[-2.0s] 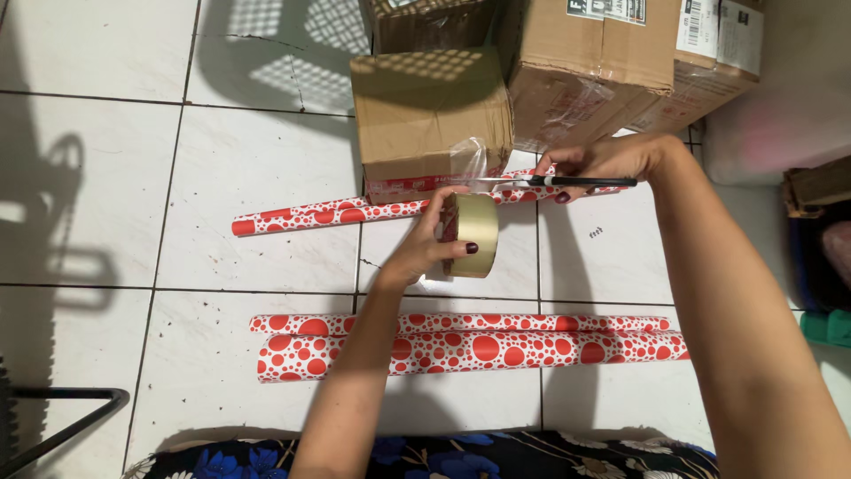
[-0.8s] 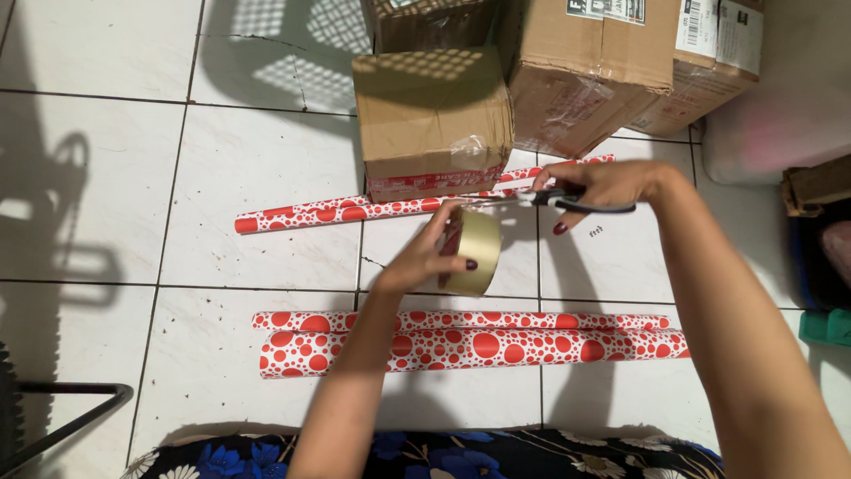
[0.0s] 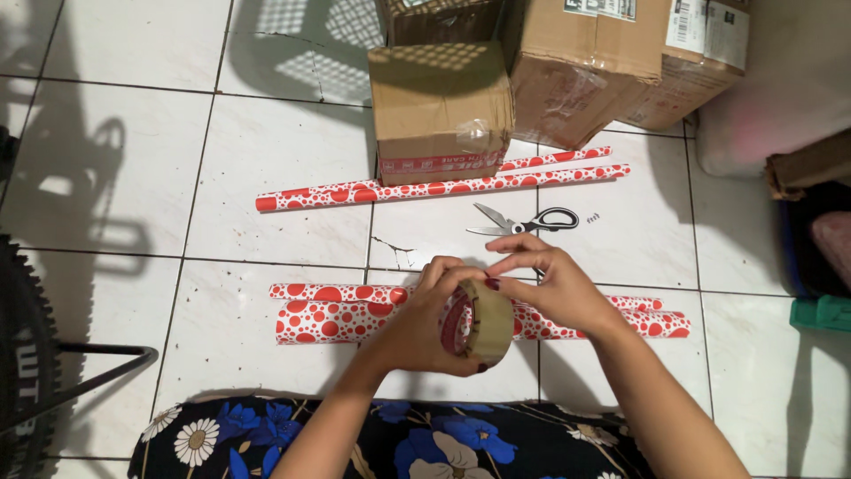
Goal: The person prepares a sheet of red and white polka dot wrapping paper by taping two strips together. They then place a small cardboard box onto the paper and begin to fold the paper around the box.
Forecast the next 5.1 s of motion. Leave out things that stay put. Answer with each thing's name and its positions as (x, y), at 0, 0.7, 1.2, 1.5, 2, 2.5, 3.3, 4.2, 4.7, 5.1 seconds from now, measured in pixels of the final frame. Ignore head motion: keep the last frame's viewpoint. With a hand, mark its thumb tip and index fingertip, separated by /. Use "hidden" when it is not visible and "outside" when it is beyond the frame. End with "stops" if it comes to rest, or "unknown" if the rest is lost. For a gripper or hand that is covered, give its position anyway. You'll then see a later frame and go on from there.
roll of clear packing tape: (477, 323) (484, 359) (529, 363) (534, 341) (474, 363) (444, 314) (443, 308) (438, 392) (456, 410) (437, 377)
left hand: (478, 367)/(482, 275) (480, 353)/(490, 315) (535, 421)/(507, 295) (547, 385)/(506, 291) (468, 346)/(483, 322) (439, 296)/(440, 278) (440, 293)/(431, 253) (439, 424)/(458, 308) (451, 448)/(483, 337) (442, 409)/(458, 307)
right hand: (499, 289)/(489, 278) (520, 295)/(529, 287) (532, 244)/(542, 239) (558, 218)/(570, 219) (510, 170)/(521, 161) (425, 134)/(429, 125) (467, 105)/(497, 55) (437, 300)/(417, 299) (470, 284)/(466, 289) (462, 186)/(465, 183)

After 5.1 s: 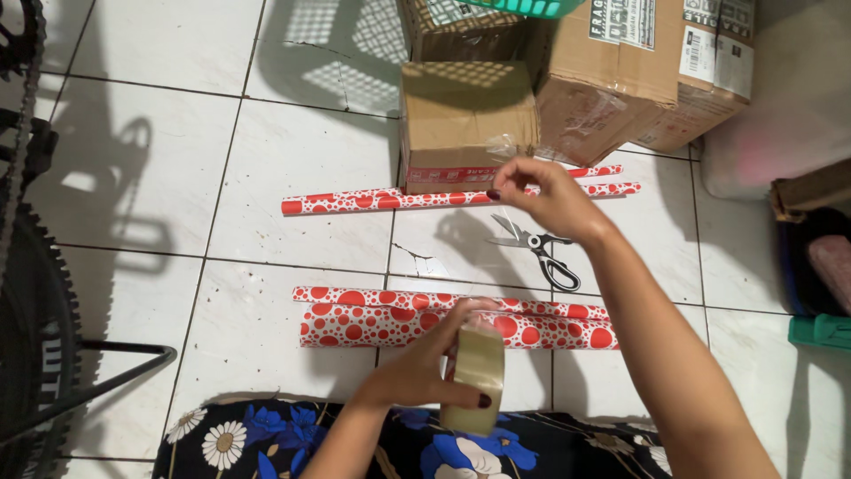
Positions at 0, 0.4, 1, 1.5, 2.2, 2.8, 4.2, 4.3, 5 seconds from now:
roll of clear packing tape: (473, 378) (460, 317) (460, 300) (456, 299) (455, 299) (452, 299) (440, 322) (441, 325) (447, 334)
black and white scissors: (539, 242) (539, 242) (539, 242) (539, 242) (564, 238) (532, 200) (556, 296) (548, 304) (525, 299)
left hand: (479, 408)/(493, 311) (468, 327)/(469, 255) (464, 300)/(463, 240) (463, 300)/(458, 238) (461, 300)/(460, 241) (459, 301)/(458, 240) (443, 330)/(455, 261) (444, 335)/(463, 263) (450, 344)/(464, 271)
right hand: (497, 196)/(499, 193) (464, 144)/(457, 140) (452, 136)/(434, 103) (552, 146)/(564, 133) (589, 265)/(575, 232) (544, 228)/(515, 205) (581, 329)/(546, 309) (571, 337)/(534, 304) (526, 332)/(519, 322)

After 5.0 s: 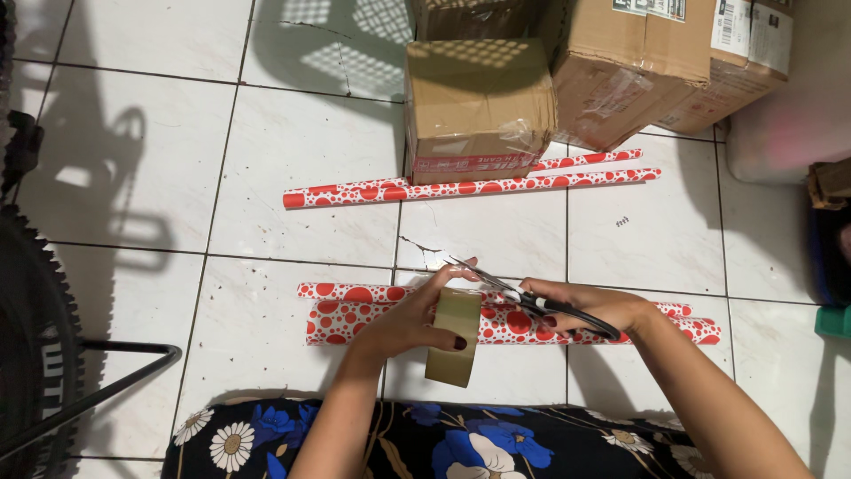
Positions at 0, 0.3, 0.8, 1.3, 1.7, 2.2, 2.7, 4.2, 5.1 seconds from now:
roll of clear packing tape: (453, 338) (453, 338) (446, 348) (481, 363) (515, 337) (505, 333) (502, 328) (735, 270) (735, 270)
black and white scissors: (535, 302) (536, 297) (610, 255) (626, 218) (626, 218) (626, 218) (626, 218) (609, 235) (616, 218)
narrow strip of red polka dot wrapping paper: (475, 188) (475, 188) (475, 188) (475, 188) (475, 188) (475, 188) (475, 188) (466, 192) (461, 198)
left hand: (456, 348)/(469, 270) (454, 351)/(473, 280) (449, 375)/(479, 294) (491, 391)/(533, 319) (537, 356)/(578, 293) (527, 343)/(560, 287) (523, 342)/(548, 269) (395, 229)/(383, 193) (406, 240)/(405, 200)
right hand: (536, 333)/(528, 320) (541, 330)/(532, 313) (618, 296)/(604, 252) (558, 242)/(540, 252) (599, 215)/(595, 217) (699, 82)/(705, 89) (699, 79)/(773, 64) (601, 247)/(613, 219) (602, 227)/(602, 207)

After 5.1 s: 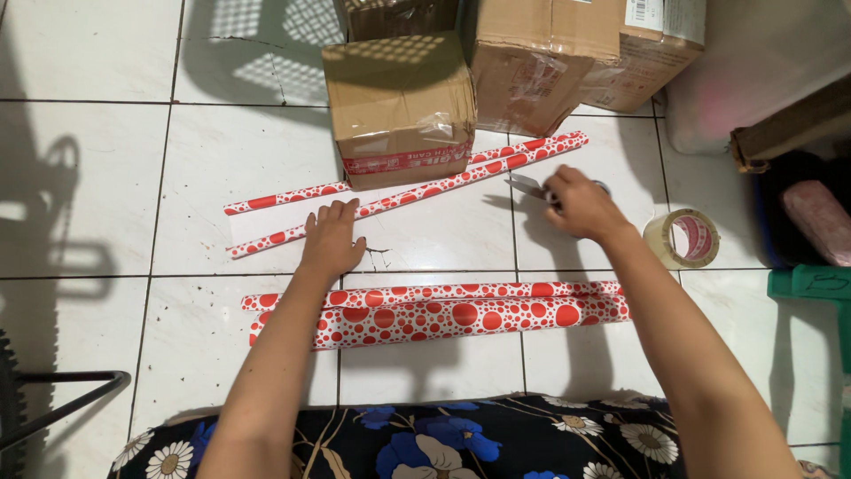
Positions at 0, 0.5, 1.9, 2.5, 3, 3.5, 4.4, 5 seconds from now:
black and white scissors: (551, 198) (512, 186) (566, 218) (561, 178) stops
narrow strip of red polka dot wrapping paper: (412, 194) (408, 197) (424, 205) (422, 210) (406, 209) (404, 205) stops
wide strip of red polka dot wrapping paper: (452, 314) (452, 314) (452, 314) (452, 314) (456, 330) (444, 317) (448, 285) (432, 263)
left hand: (360, 242)/(354, 202) (349, 239)/(361, 211) (470, 268)/(471, 229) (403, 257)/(399, 228) (314, 336)/(298, 273) (300, 349)/(305, 275) (289, 302)/(289, 278) (268, 288)/(272, 277)
right hand: (550, 209)/(548, 190) (509, 200)/(499, 167) (557, 199)/(566, 205) (570, 206)/(596, 200) (526, 262)/(532, 251) (459, 324)/(452, 299) (459, 272)/(441, 234) (437, 247)/(437, 231)

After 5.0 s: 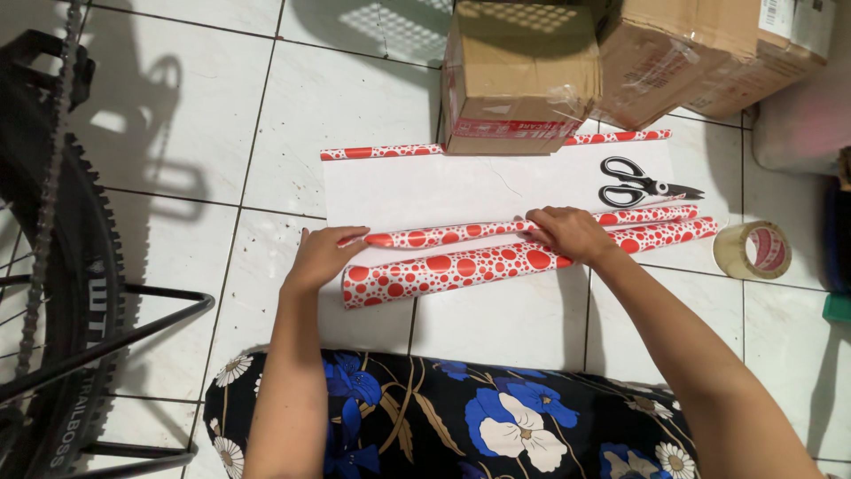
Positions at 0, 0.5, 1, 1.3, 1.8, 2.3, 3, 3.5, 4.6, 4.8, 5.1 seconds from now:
left hand: (365, 243)/(365, 234) (354, 216)/(352, 222) (351, 219)/(351, 224) (348, 221)/(344, 212) (410, 256)/(407, 219) (418, 267)/(413, 223) (416, 268)/(413, 224) (414, 274)/(414, 229) (412, 270)/(398, 222) stops
right hand: (528, 233)/(530, 217) (517, 220)/(526, 212) (513, 219)/(522, 202) (522, 223)/(526, 205) (523, 211)/(527, 202) (493, 255)/(512, 219) (529, 220)/(537, 190) (524, 235)/(536, 203) (507, 248)/(498, 228) (506, 249)/(495, 218) (493, 243)/(496, 210)

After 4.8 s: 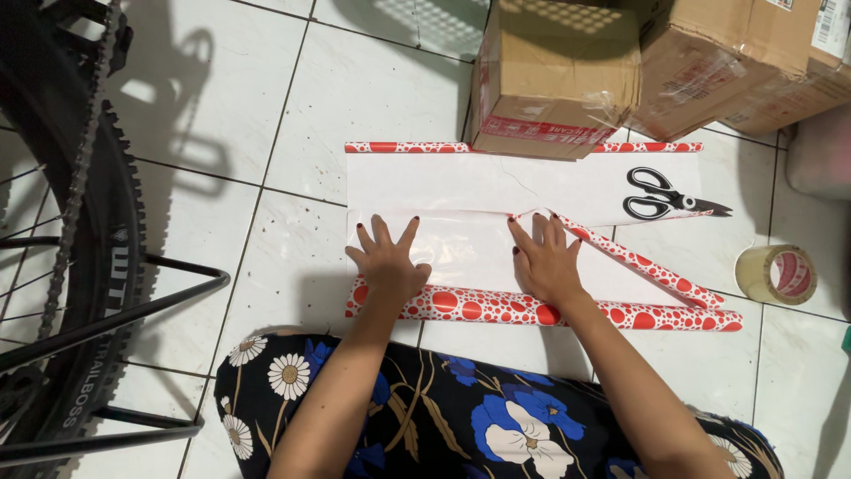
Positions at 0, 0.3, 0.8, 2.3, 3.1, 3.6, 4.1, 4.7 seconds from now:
left hand: (422, 269)/(413, 219) (423, 268)/(413, 220) (424, 268)/(412, 222) (429, 256)/(407, 214) (427, 257)/(406, 212) (440, 229)/(396, 205) stops
right hand: (520, 255)/(512, 223) (507, 249)/(513, 216) (491, 244)/(513, 209) (492, 247)/(517, 213) (488, 250)/(513, 214) (491, 240)/(512, 214) (501, 223)/(507, 215) (464, 215)/(513, 214)

